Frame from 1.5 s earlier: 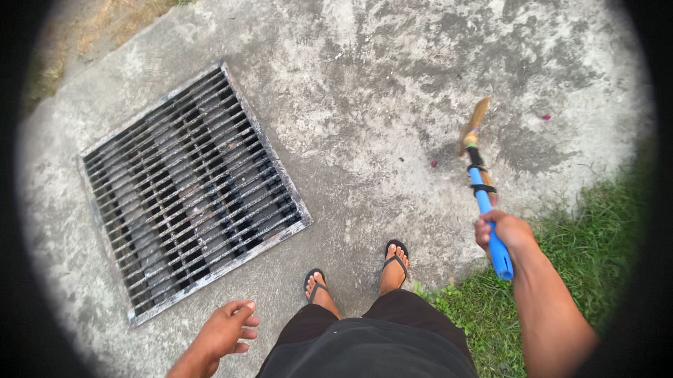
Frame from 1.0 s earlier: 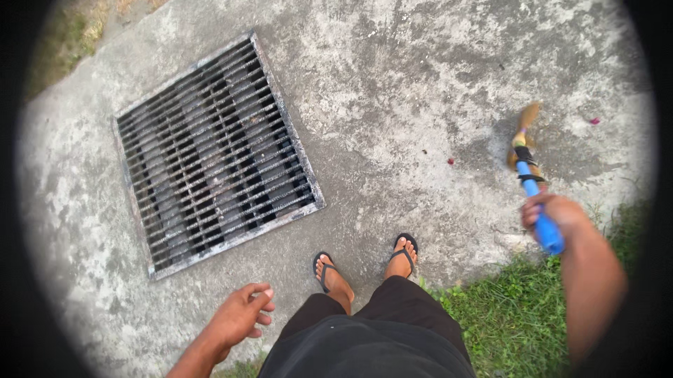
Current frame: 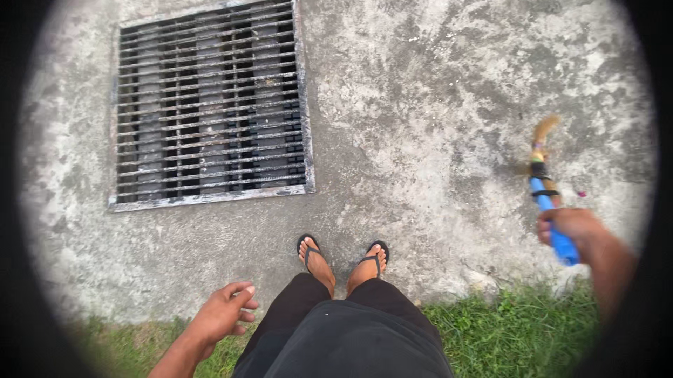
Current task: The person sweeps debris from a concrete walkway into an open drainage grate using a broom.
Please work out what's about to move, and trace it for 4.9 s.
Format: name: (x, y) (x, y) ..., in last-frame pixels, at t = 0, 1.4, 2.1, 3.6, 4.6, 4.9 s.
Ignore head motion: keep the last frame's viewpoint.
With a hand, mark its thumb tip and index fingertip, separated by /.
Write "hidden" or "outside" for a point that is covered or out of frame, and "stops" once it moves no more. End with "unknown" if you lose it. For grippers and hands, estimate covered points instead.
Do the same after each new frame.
straw broom with blue handle: (540, 185) (365, 101) (328, 52) outside outside outside
left hand: (251, 291)/(251, 288) (183, 158)/(192, 166) (218, 95)/(224, 110) outside outside outside
right hand: (543, 216)/(542, 219) (387, 115)/(387, 121) (354, 64)/(350, 71) (470, 4)/(464, 14) outside outside

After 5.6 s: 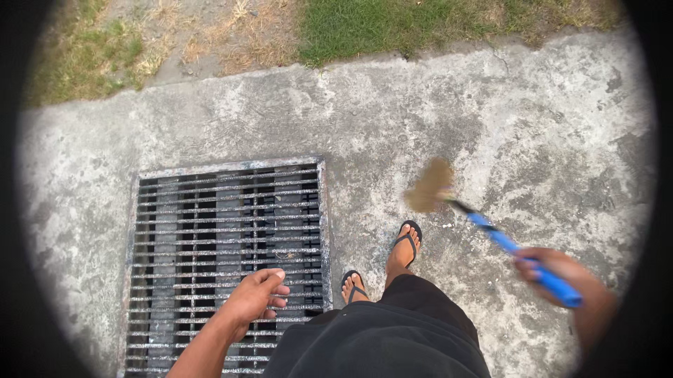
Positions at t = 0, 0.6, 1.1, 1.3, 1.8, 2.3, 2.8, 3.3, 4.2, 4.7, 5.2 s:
straw broom with blue handle: (482, 222) (400, 178) (587, 168) (520, 130) (378, 105) (511, 109) (472, 103) (456, 26) (238, 4) (233, 11) (266, 10)
left hand: (281, 273)/(283, 276) (351, 196)/(349, 203) (324, 207)/(325, 217) (324, 192)/(325, 201) (266, 121)/(271, 132) (226, 125)/(234, 137) (226, 118)/(230, 132) (290, 79)/(294, 92) (191, 91)/(201, 107) (202, 92)/(208, 107) (202, 88)/(209, 105)
right hand: (520, 252)/(518, 259) (435, 206)/(430, 206) (591, 188)/(586, 191) (516, 167)/(511, 172) (413, 123)/(408, 130) (491, 130)/(492, 129) (474, 109)/(474, 112) (463, 63)/(463, 73) (239, 14)/(239, 18) (232, 21)/(232, 22) (260, 22)/(262, 25)

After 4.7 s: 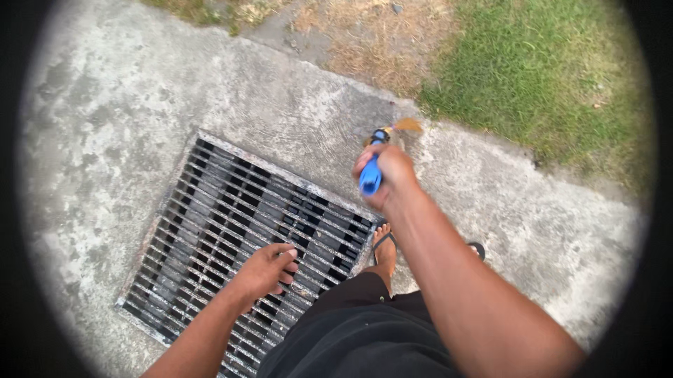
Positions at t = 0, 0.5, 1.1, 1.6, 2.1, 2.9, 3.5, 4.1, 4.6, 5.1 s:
straw broom with blue handle: (377, 140) (417, 155) (438, 169) (478, 207) (472, 178) (464, 184) (464, 180) (490, 211) (479, 244) outside
left hand: (293, 252)/(292, 249) (296, 245)/(295, 244) (314, 234)/(311, 229) (352, 224)/(349, 219) (363, 217)/(358, 211) (360, 220)/(354, 214) (367, 221)/(361, 216) (383, 223)/(375, 217) (409, 229)/(402, 223) (433, 254)/(421, 247)
right hand: (369, 152)/(369, 153) (402, 167)/(402, 168) (441, 194)/(441, 192) (465, 241)/(460, 240) (470, 204)/(468, 203) (453, 205)/(453, 206) (460, 201)/(457, 201) (498, 237)/(495, 235) (477, 295)/(475, 296) outside

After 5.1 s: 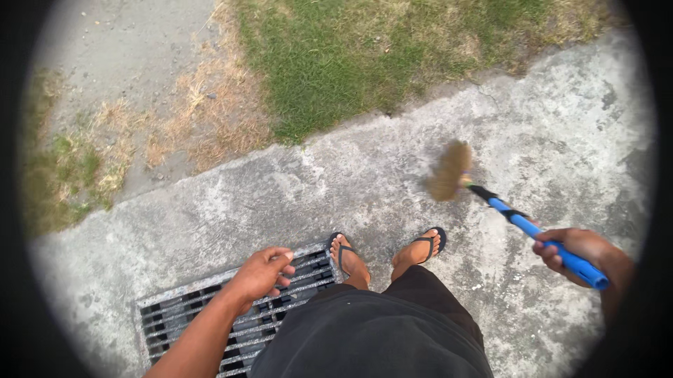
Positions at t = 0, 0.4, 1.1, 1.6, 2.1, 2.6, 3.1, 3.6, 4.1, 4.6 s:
straw broom with blue handle: (504, 209) (450, 195) (586, 182) (439, 154) (430, 126) (451, 120) (565, 165) (595, 135) outside outside
left hand: (289, 255)/(291, 255) (349, 217)/(344, 218) (398, 199)/(388, 201) (363, 214)/(354, 213) (313, 176)/(311, 179) (313, 157)/(312, 164) (325, 131)/(324, 139) (459, 70)/(445, 81) (547, 60)/(522, 73) (573, 38)/(543, 50)
right hand: (542, 235)/(537, 243) (476, 232)/(472, 238) (579, 236)/(574, 237) (438, 176)/(439, 178) (445, 148)/(441, 147) (459, 156)/(455, 161) (542, 194)/(539, 199) (631, 166)/(618, 174) outside/(670, 148) outside

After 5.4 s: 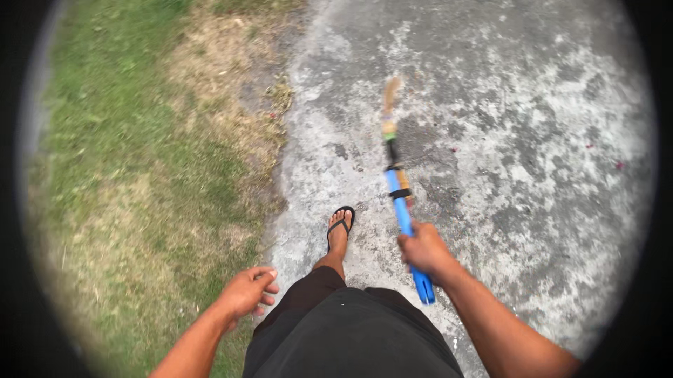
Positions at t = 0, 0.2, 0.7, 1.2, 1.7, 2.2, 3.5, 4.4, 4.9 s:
straw broom with blue handle: (397, 184) (347, 185) (435, 143) (453, 185) (351, 368) (330, 359) (475, 243) outside (588, 264)
left hand: (273, 273)/(274, 273) (273, 226)/(275, 230) (273, 154)/(275, 160) (325, 135)/(322, 141) (374, 174)/(373, 176) (355, 108)/(350, 116) (424, 56)/(413, 65) (496, 137)/(477, 138) (532, 156)/(510, 155)
right hand: (402, 236)/(403, 233) (378, 213)/(372, 217) (432, 194)/(433, 194) (422, 235)/(424, 235) (289, 364)/(309, 376) (330, 358)/(329, 358) (459, 232)/(458, 235) (473, 373)/(474, 375) (537, 289)/(544, 286)

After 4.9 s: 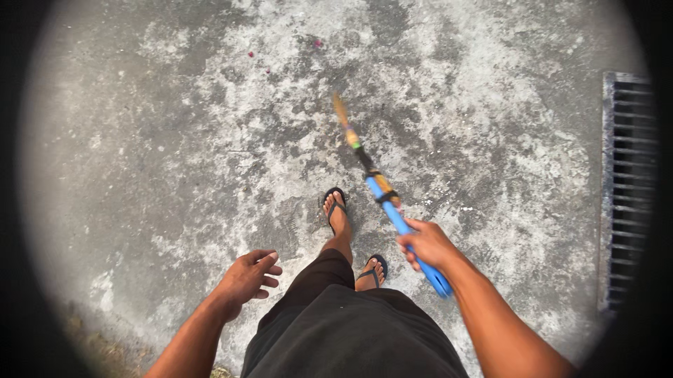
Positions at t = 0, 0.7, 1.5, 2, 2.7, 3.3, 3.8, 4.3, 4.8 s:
straw broom with blue handle: (379, 187) (421, 121) (519, 88) (373, 25) outside outside outside outside outside
left hand: (274, 255)/(275, 257) (248, 172)/(251, 181) (259, 99)/(262, 112) (288, 56)/(289, 75) (294, 47)/(296, 66) (256, 5)/(261, 27) (216, 10)/(223, 33) (187, 4)/(195, 26) outside/(195, 2)
right hand: (402, 242)/(401, 219) (408, 141)/(411, 139) (524, 125)/(523, 127) (373, 50)/(375, 52) (542, 11)/(543, 15) outside outside outside outside

